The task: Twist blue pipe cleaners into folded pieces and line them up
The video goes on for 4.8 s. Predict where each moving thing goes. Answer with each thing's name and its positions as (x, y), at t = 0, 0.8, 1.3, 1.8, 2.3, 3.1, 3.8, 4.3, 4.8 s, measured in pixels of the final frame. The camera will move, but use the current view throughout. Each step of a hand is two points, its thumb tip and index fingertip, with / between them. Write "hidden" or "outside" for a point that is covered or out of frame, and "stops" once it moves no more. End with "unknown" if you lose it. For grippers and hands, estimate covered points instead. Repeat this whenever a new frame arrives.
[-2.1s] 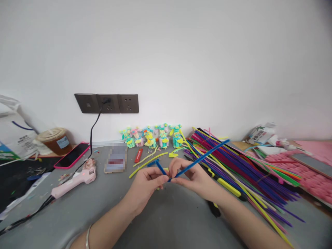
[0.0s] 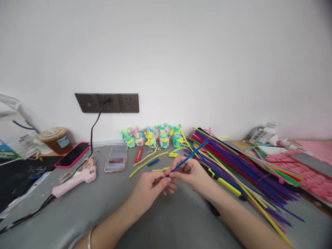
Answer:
blue pipe cleaner, folded into a short piece: (186, 160) (195, 155) (193, 194) (189, 199) (182, 180) (176, 180) (175, 167) stops
left hand: (172, 177)/(177, 182) (166, 169)/(168, 168) (167, 172)/(167, 175) (166, 171)/(165, 173) (172, 181)/(168, 188) (177, 199)/(174, 204) (172, 182)/(173, 198) (173, 182)/(171, 195) (172, 177)/(176, 188)
right hand: (170, 173)/(173, 170) (178, 161)/(181, 161) (173, 183)/(169, 184) (170, 180)/(169, 186) (171, 189)/(172, 187) (172, 188)/(175, 184) (169, 174)/(172, 171) (170, 172)/(174, 169) (170, 170)/(172, 168)

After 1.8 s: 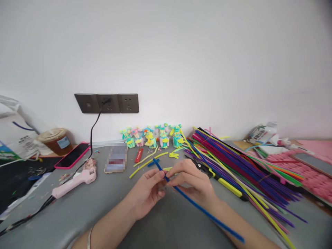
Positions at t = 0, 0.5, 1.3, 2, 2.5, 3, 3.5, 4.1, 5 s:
blue pipe cleaner, folded into a short piece: (189, 200) (183, 180) (177, 181) (176, 168) (176, 168) (175, 168) (176, 169) (172, 180) (170, 180)
left hand: (166, 172)/(165, 173) (173, 182)/(168, 189) (178, 200)/(175, 205) (173, 183)/(173, 199) (173, 183)/(172, 196) (172, 178)/(176, 189) (170, 179)/(174, 186) (168, 172)/(167, 178) (173, 182)/(172, 184)
right hand: (170, 181)/(170, 187) (171, 190)/(172, 188) (173, 189)/(176, 184) (169, 174)/(172, 172) (170, 173)/(174, 169) (171, 170)/(172, 169) (171, 171)/(174, 168) (173, 183)/(168, 187) (172, 181)/(172, 183)

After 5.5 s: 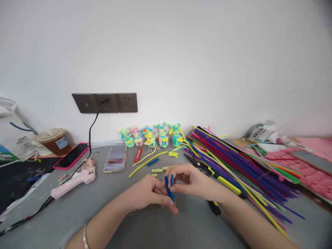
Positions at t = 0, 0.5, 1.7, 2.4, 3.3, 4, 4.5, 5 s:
blue pipe cleaner, folded into a short piece: (170, 189) (169, 175) (167, 173) (165, 172) (156, 170) (162, 174) (164, 176) (163, 172)
left hand: (176, 205)/(178, 209) (175, 187)/(175, 187) (169, 175)/(173, 182) (167, 171)/(165, 184) (159, 170)/(160, 178) (164, 173)/(166, 185) (167, 176)/(170, 187) (164, 171)/(168, 184)
right hand: (170, 190)/(170, 188) (169, 174)/(171, 173) (169, 168)/(171, 168) (168, 170)/(171, 168) (165, 173)/(158, 164) (165, 172)/(164, 169) (169, 174)/(169, 171) (167, 170)/(167, 167)

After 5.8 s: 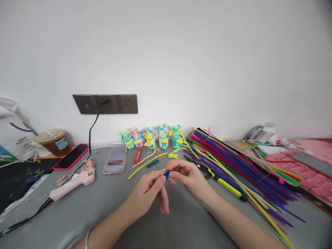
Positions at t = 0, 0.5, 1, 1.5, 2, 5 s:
blue pipe cleaner, folded into a short piece: (166, 176) (170, 184) (163, 174) (162, 177) (161, 178) (168, 177)
left hand: (167, 174)/(174, 185) (171, 183)/(178, 200) (165, 175)/(163, 190) (164, 177)/(163, 191) (165, 176)/(166, 190) (164, 179)/(166, 177)
right hand: (168, 174)/(168, 171) (173, 180)/(172, 180) (166, 174)/(165, 172) (166, 175)/(163, 174) (167, 174)/(166, 175) unknown

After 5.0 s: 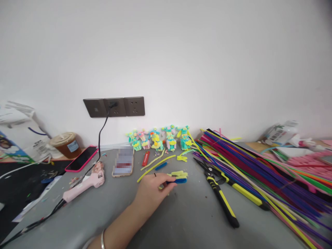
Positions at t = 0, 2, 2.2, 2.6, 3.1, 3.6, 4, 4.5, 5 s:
blue pipe cleaner, folded into a short piece: (178, 181) (174, 179) (172, 177) (168, 172) (165, 165) (161, 168) (162, 170) (170, 169) (180, 188)
short folded blue pipe cleaner: (161, 167) (161, 167) (161, 167) (161, 167) (161, 167) (161, 167) (161, 167) (171, 167) (177, 187)
long blue pipe cleaner: hidden hidden hidden hidden (279, 140) (219, 157) (227, 176) (204, 193) (219, 199)
left hand: (174, 183)/(177, 181) (169, 181)/(173, 177) (167, 177)/(172, 174) (164, 172)/(169, 169) (162, 166)/(164, 163) (158, 169)/(160, 163) (159, 170)/(161, 169) (171, 170)/(174, 174) (180, 186)/(185, 198)

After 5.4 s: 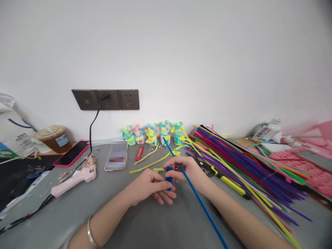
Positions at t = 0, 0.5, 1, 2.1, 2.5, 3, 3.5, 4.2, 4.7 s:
short folded blue pipe cleaner: (168, 178) (167, 174) (161, 165) (161, 162) (160, 162) (162, 164) (164, 168) (169, 180) (166, 168)
long blue pipe cleaner: (193, 189) (208, 189) (234, 173) (216, 160) (218, 156) (223, 165) (210, 159) (201, 162) (212, 162)
left hand: (175, 185)/(174, 193) (171, 179)/(174, 184) (159, 168)/(160, 167) (161, 165)/(161, 162) (160, 163)/(161, 160) (157, 159)/(158, 161) (159, 162)/(160, 164) (168, 171)/(167, 174) (159, 163)/(160, 160)
right hand: (164, 175)/(164, 168) (166, 171)/(166, 169) (184, 143)/(175, 141) (170, 156)/(174, 161) (168, 158)/(173, 164) (167, 164)/(170, 163) (171, 173)/(172, 170) (175, 185)/(178, 186) (168, 164)/(171, 165)

